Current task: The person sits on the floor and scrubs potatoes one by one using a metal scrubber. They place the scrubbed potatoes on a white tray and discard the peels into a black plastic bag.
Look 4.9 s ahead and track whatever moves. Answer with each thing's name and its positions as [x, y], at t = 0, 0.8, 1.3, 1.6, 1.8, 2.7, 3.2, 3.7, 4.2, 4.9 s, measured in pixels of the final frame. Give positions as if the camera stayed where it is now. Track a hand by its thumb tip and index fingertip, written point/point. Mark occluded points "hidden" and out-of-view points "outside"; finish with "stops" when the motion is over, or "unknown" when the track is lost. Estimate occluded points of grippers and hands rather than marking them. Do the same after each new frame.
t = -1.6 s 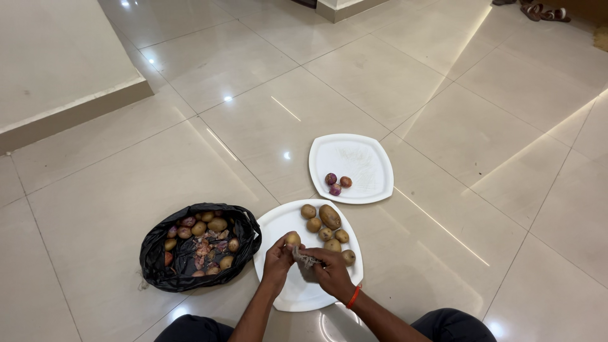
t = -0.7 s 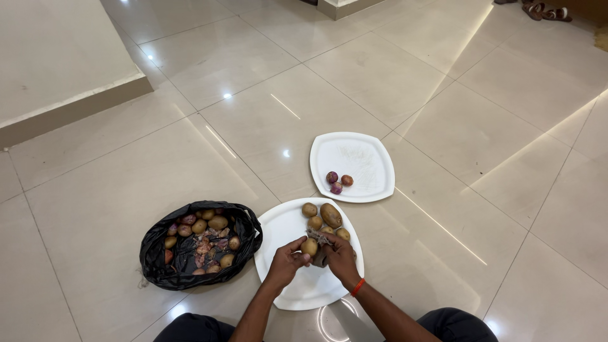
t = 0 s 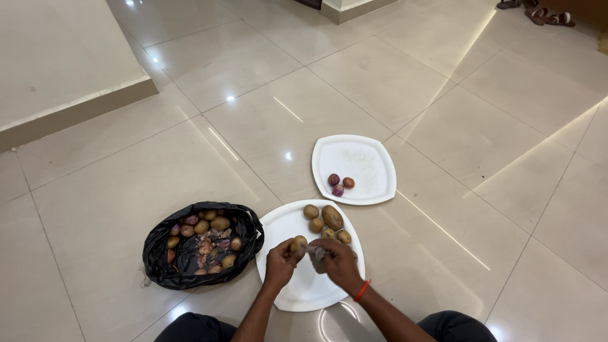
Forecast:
small round brown potato: [299, 244] [301, 246] [298, 244] [310, 256] [306, 252] [293, 242] [297, 249] [307, 255] [301, 248] [299, 247]
grey metal scrubber pad: [318, 256] [321, 248] [316, 253] [318, 250] [315, 249] [296, 266] [307, 253] [316, 248] [314, 250] [308, 251]
left hand: [304, 252]/[300, 242] [305, 252]/[302, 242] [302, 247]/[298, 244] [309, 254]/[307, 246] [307, 250]/[309, 252] [287, 240]/[293, 245] [294, 242]/[298, 249] [310, 256]/[307, 252] [302, 246]/[300, 247] [305, 254]/[298, 242]
right hand: [327, 255]/[312, 244] [334, 254]/[318, 235] [326, 256]/[314, 240] [324, 253]/[313, 240] [324, 255]/[312, 239] [311, 272]/[295, 259] [320, 261]/[306, 244] [326, 254]/[313, 239] [324, 255]/[312, 239] [324, 261]/[309, 247]

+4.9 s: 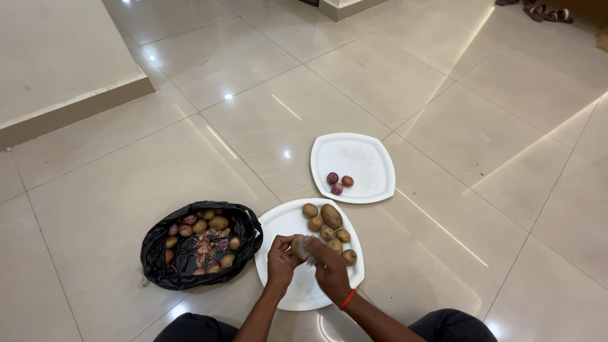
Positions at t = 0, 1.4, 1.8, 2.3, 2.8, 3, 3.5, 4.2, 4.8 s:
small round brown potato: [297, 245] [292, 250] [294, 246] [288, 238] [293, 244] [296, 244] [290, 235] [293, 253] [281, 250]
grey metal scrubber pad: [306, 250] [308, 251] [311, 246] [305, 252] [311, 253] [312, 248] [302, 254] [310, 294] [317, 273]
left hand: [303, 252]/[296, 240] [310, 257]/[298, 247] [313, 262]/[299, 249] [305, 254]/[292, 242] [307, 250]/[307, 254] [300, 247]/[310, 257] [284, 239]/[300, 241] [296, 254]/[296, 270] [299, 249]/[295, 267]
right hand: [322, 260]/[307, 246] [320, 260]/[306, 243] [319, 257]/[307, 238] [314, 257]/[303, 241] [316, 256]/[307, 240] [319, 257]/[308, 239] [316, 261]/[302, 247] [312, 286]/[310, 288] [318, 267]/[316, 266]

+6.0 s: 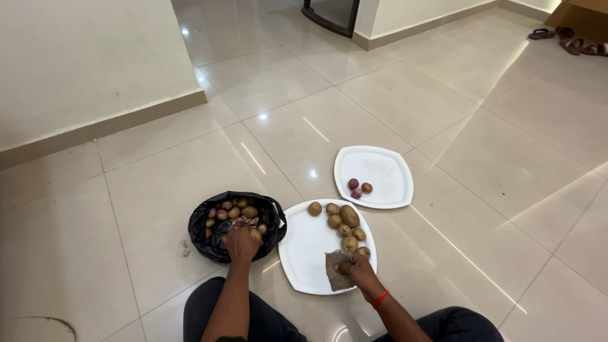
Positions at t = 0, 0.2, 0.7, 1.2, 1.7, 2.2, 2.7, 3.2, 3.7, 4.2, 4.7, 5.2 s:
small round brown potato: [255, 235] [248, 224] [238, 234] [229, 238] [233, 241] [242, 242] [235, 240] [240, 237] [288, 239] [307, 228] stops
grey metal scrubber pad: [339, 269] [345, 250] [331, 211] [325, 213] [337, 250] [321, 239] [331, 244] [305, 272] [324, 232] [319, 232] stops
left hand: [260, 242]/[252, 234] [257, 221]/[253, 221] [244, 225]/[246, 234] [218, 224]/[231, 221] [232, 226]/[240, 230] [243, 227]/[250, 223] [239, 222]/[244, 216] [246, 222]/[246, 212] [288, 230]/[297, 220] [310, 240]/[302, 219] [305, 230]/[305, 218] [314, 241]/[306, 218]
right hand: [337, 266]/[336, 264] [345, 247]/[344, 243] [335, 207]/[337, 203] [327, 210]/[329, 205] [338, 251]/[336, 246] [328, 242]/[325, 239] [328, 239]/[334, 244] [315, 270]/[309, 267] [326, 233]/[322, 227] [319, 234]/[316, 232] stops

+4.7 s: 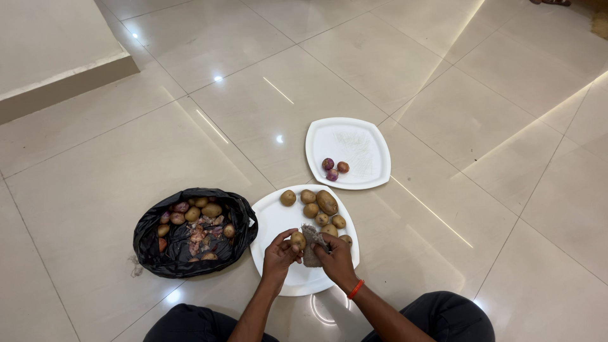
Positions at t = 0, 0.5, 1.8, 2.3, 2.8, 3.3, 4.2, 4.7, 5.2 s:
small round brown potato: [297, 241] [300, 245] [293, 248] [296, 250] [305, 258] [287, 242] hidden hidden [301, 253]
grey metal scrubber pad: [312, 244] [311, 243] [306, 247] [305, 247] [306, 249] [306, 257] [294, 254] [297, 253] [310, 246]
left hand: [298, 246]/[298, 232] [308, 256]/[299, 232] [303, 255]/[297, 242] [303, 256]/[297, 243] [311, 266]/[302, 257] [296, 249]/[291, 237] [298, 256]/[294, 240] [303, 263]/[298, 243] [309, 263]/[302, 247]
right hand: [314, 245]/[312, 245] [314, 246]/[309, 242] [315, 255]/[304, 243] [315, 253]/[303, 239] [316, 255]/[301, 242] [319, 259]/[300, 246] [308, 262]/[295, 250] [313, 260]/[294, 249] [318, 253]/[304, 236]

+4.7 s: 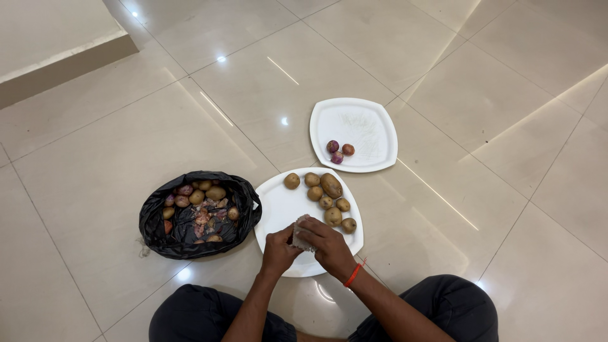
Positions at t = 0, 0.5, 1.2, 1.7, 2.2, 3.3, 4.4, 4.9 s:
small round brown potato: hidden [306, 234] [301, 232] [306, 231] [300, 231] hidden [294, 222] [293, 221]
grey metal scrubber pad: [302, 235] [315, 228] [313, 231] [314, 225] [308, 227] [299, 236] [296, 247] [293, 247]
left hand: [308, 245]/[303, 224] [313, 244]/[307, 228] [309, 237]/[302, 219] [313, 243]/[306, 218] [307, 242]/[302, 217] [307, 250]/[307, 222] [299, 234]/[296, 213] [294, 229]/[295, 213]
right hand: [318, 241]/[298, 231] [323, 235]/[308, 218] [320, 235]/[310, 222] [321, 235]/[310, 217] [319, 237]/[305, 219] [318, 238]/[302, 232] [311, 248]/[292, 242] [309, 247]/[291, 242]

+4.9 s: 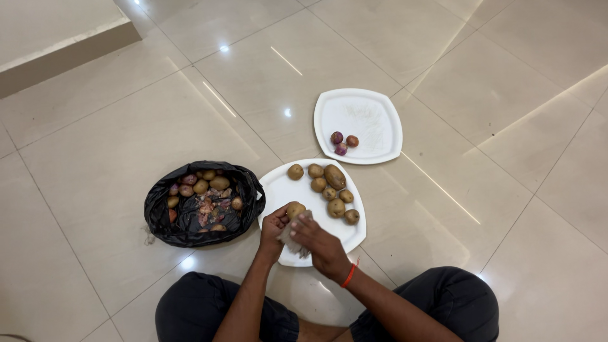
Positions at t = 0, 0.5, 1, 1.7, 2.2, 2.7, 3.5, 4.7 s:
small round brown potato: [295, 211] [296, 212] [301, 217] [308, 229] [304, 222] [298, 215] [302, 217] hidden
grey metal scrubber pad: [295, 237] [296, 236] [291, 248] [313, 220] [314, 217] [313, 219] [315, 216] [299, 226]
left hand: [296, 219]/[298, 203] [296, 220]/[300, 206] [297, 220]/[303, 209] [310, 242]/[312, 228] [306, 234]/[308, 215] [301, 227]/[302, 207] [305, 227]/[305, 210] [305, 232]/[305, 211]
right hand: [311, 238]/[293, 232] [315, 237]/[295, 229] [308, 242]/[290, 239] [324, 229]/[308, 213] [321, 226]/[309, 209] [322, 227]/[312, 208] [322, 222]/[315, 205] [317, 233]/[302, 219]

